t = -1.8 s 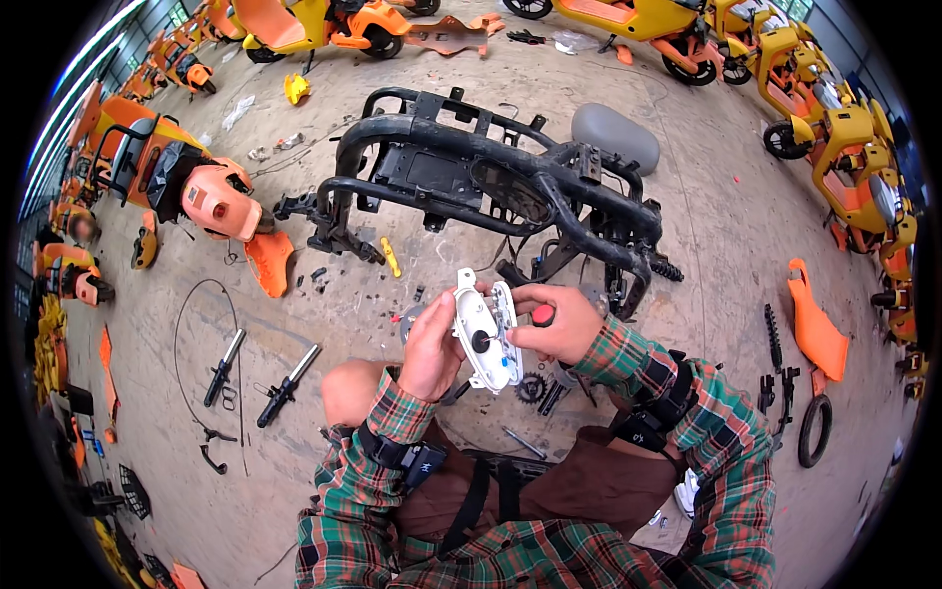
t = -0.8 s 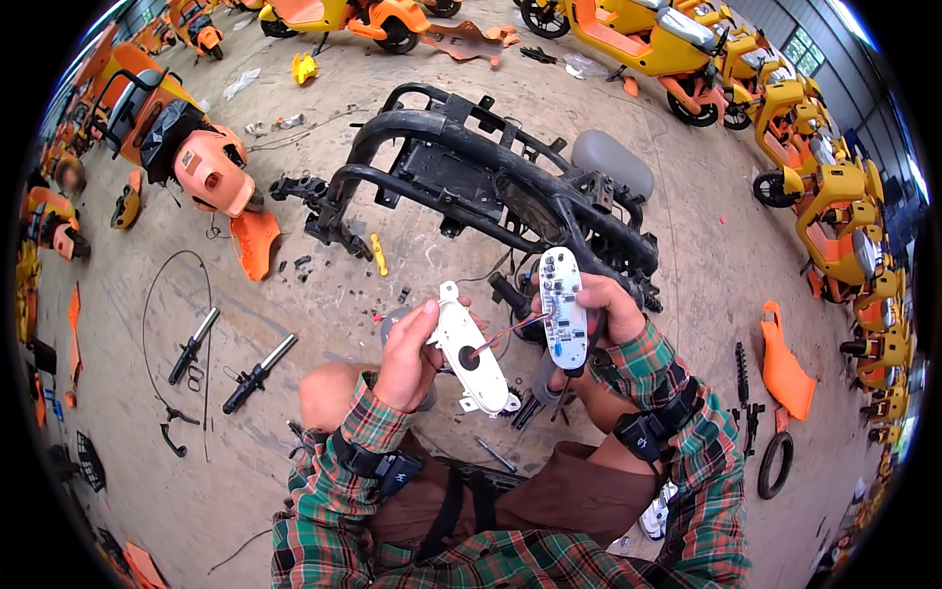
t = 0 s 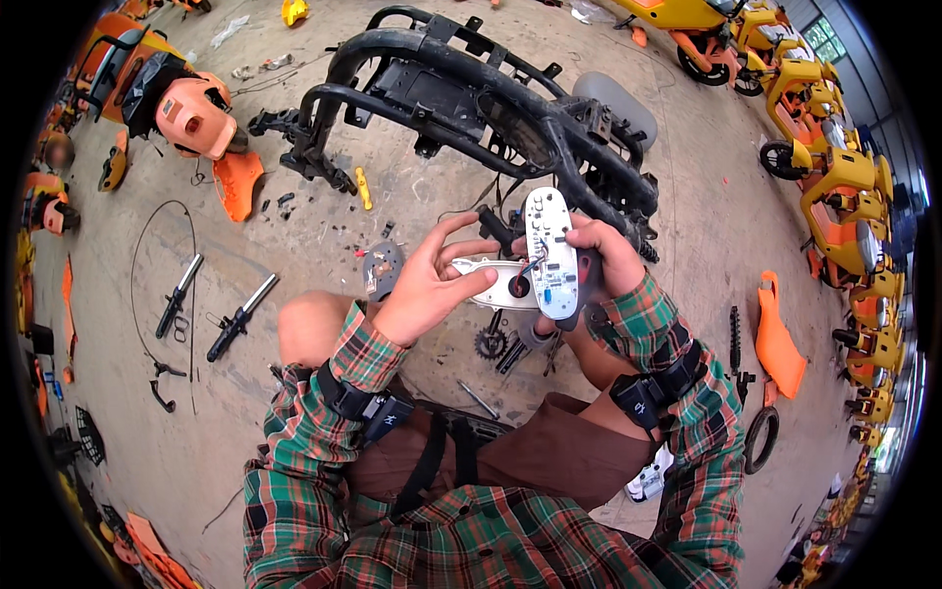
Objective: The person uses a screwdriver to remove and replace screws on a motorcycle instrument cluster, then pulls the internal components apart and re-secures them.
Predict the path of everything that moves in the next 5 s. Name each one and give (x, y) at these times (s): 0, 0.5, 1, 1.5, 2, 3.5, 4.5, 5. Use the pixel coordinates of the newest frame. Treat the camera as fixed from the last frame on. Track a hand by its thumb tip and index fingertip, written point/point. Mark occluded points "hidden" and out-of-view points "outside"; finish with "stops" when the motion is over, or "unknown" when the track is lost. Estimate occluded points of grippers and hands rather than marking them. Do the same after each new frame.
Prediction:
white oval circuit board: (552, 253) (499, 260) (441, 220) (379, 193) (373, 201) (411, 193) (418, 202) (419, 203)
white plastic instrument housing: (497, 284) (465, 287) (446, 295) (421, 244) (433, 246) (453, 260) (454, 268) (453, 271)
red and black screwdriver: (586, 274) (540, 289) (540, 260) (516, 315) (503, 317) (483, 379) (479, 373) (482, 362)
left hand: (494, 279)/(481, 225) (490, 311)/(497, 287) (445, 242)/(448, 254) (397, 210)/(404, 219) (385, 214)/(392, 217) (423, 210)/(422, 222) (429, 219)/(429, 230) (432, 220)/(430, 230)
right hand: (570, 234)/(528, 221) (512, 239)/(491, 232) (512, 259)/(513, 227) (518, 314)/(531, 314) (503, 320)/(508, 321) (494, 371)/(485, 377) (491, 364)/(483, 374) (494, 355)/(482, 364)

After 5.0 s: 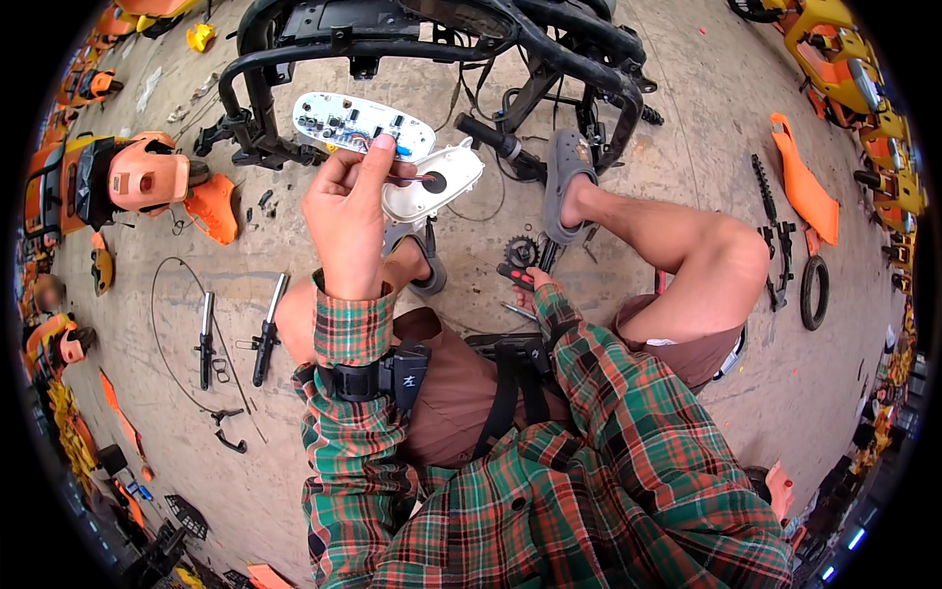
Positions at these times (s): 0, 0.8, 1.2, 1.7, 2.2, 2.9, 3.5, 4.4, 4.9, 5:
white oval circuit board: (364, 127) (376, 132) (380, 138) (401, 143) (416, 151) (406, 154) stops
white plastic instrument housing: (433, 184) (441, 181) (444, 187) (452, 182) (453, 193) (444, 193) (431, 197) stops
red and black screwdriver: (517, 277) (490, 222) (529, 87) (644, 53) (604, 110) (554, 92) (546, 75) stops
left hand: (384, 138)/(390, 151) (397, 149)/(402, 163) (403, 152)/(412, 162) (429, 155)/(428, 150) (446, 164)/(445, 167) (434, 169)/(430, 173) (429, 174)/(421, 184) (431, 175)/(422, 187) (433, 176)/(425, 187) (432, 174)/(426, 181)
right hand: (527, 266)/(518, 279) (495, 232)/(500, 218) (536, 99)/(533, 52) (725, 102)/(725, 8) (646, 218)/(701, 55) (604, 165)/(665, 20) (601, 86)/(612, 11) (602, 99)/outside (590, 102)/(608, 6) (597, 104)/(610, 2)

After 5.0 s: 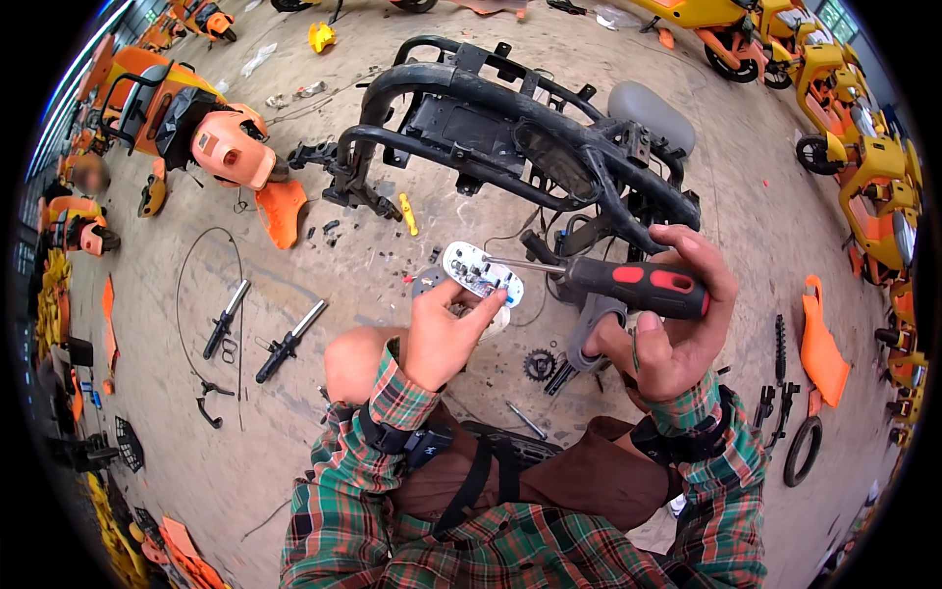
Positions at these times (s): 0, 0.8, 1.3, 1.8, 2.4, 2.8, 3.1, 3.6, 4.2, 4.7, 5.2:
white oval circuit board: (483, 274) (482, 273) (490, 275) (504, 277) (503, 276) (506, 274) (508, 278) (505, 278) (500, 276) (495, 271) (492, 271)
white plastic instrument housing: (496, 318) (505, 323) (535, 329) (534, 351) (531, 342) (519, 328) (513, 333) (512, 333) (507, 330) (502, 327) (505, 320)
red and black screwdriver: (615, 283) (650, 281) (614, 285) (598, 283) (611, 270) (667, 259) (664, 284) (659, 281) (647, 286) (644, 290) (641, 293)
left hand: (501, 296)/(493, 297) (497, 291)/(496, 288) (489, 289)/(505, 290) (496, 301)/(515, 308) (493, 291)/(509, 307) (503, 290)/(515, 310) (510, 292)/(517, 314) (508, 292)/(514, 313) (503, 290)/(509, 310) (500, 288)/(510, 292) (500, 290)/(508, 287)
right hand: (641, 310)/(680, 237) (671, 311)/(723, 238) (580, 288)/(587, 263) (563, 281)/(568, 278) (581, 270)/(583, 257) (701, 227)/(713, 192) (725, 258)/(725, 229) (701, 263)/(717, 233) (691, 283)/(698, 233) (672, 281)/(695, 224) (668, 288)/(691, 227)

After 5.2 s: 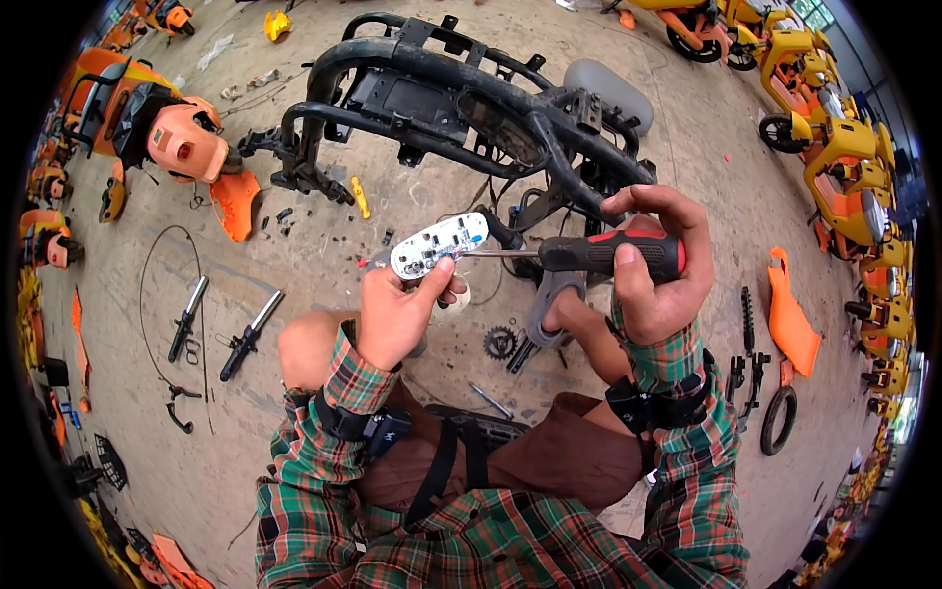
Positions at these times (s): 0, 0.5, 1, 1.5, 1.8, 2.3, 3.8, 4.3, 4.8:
white plastic instrument housing: (455, 294) (450, 303) (448, 302) (446, 307) (449, 302) (448, 304) (466, 319) (468, 320) (441, 323)
red and black screwdriver: (593, 255) (590, 259) (586, 257) (579, 241) (580, 237) (583, 239) (584, 257) (591, 250) (589, 251)
left hand: (447, 263)/(456, 260) (448, 267)/(455, 272) (448, 269)/(454, 282) (444, 267)/(452, 280) (443, 263)/(451, 276) (447, 266)/(452, 275) (439, 253)/(457, 259) stops
right hand: (622, 248)/(643, 184) (625, 253)/(633, 189) (593, 249)/(628, 181) (594, 252)/(615, 184) (599, 237)/(615, 179) (604, 236)/(623, 167) (622, 251)/(632, 196) stops

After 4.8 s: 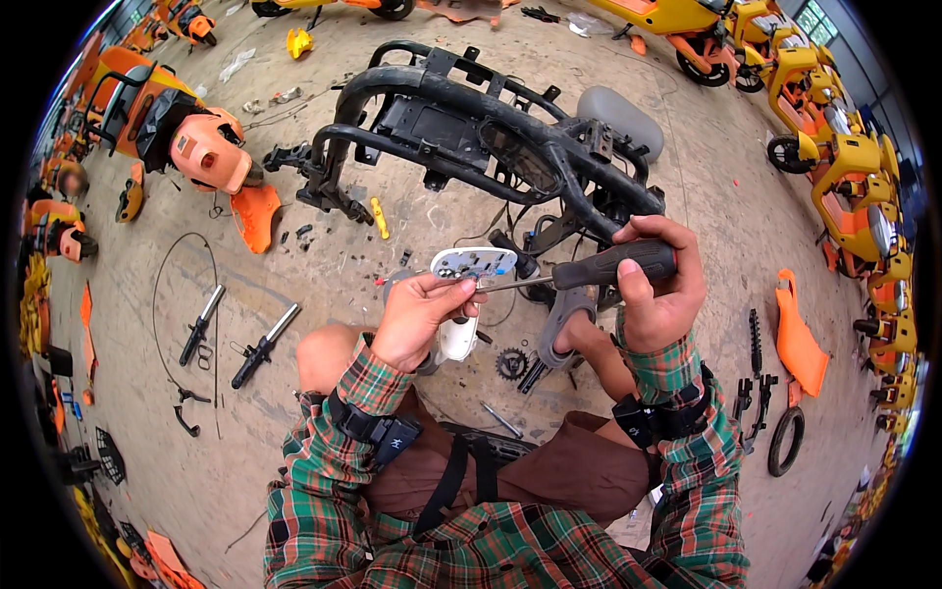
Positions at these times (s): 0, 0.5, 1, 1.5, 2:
white oval circuit board: (473, 264) (473, 260) (472, 267) (477, 267) (447, 247)
white plastic instrument housing: (458, 337) (475, 335) (478, 340) (474, 348) (457, 323)
red and black screwdriver: (598, 268) (620, 265) (537, 304) (517, 312) (529, 306)
left hand: (465, 284)/(474, 284) (463, 282)/(473, 283) (468, 285)/(476, 277) (473, 290)/(481, 289) (447, 257)/(452, 269)
right hand: (627, 264)/(638, 219) (648, 250)/(669, 200) (511, 303)/(512, 284) (488, 307)/(494, 294) (501, 310)/(507, 301)

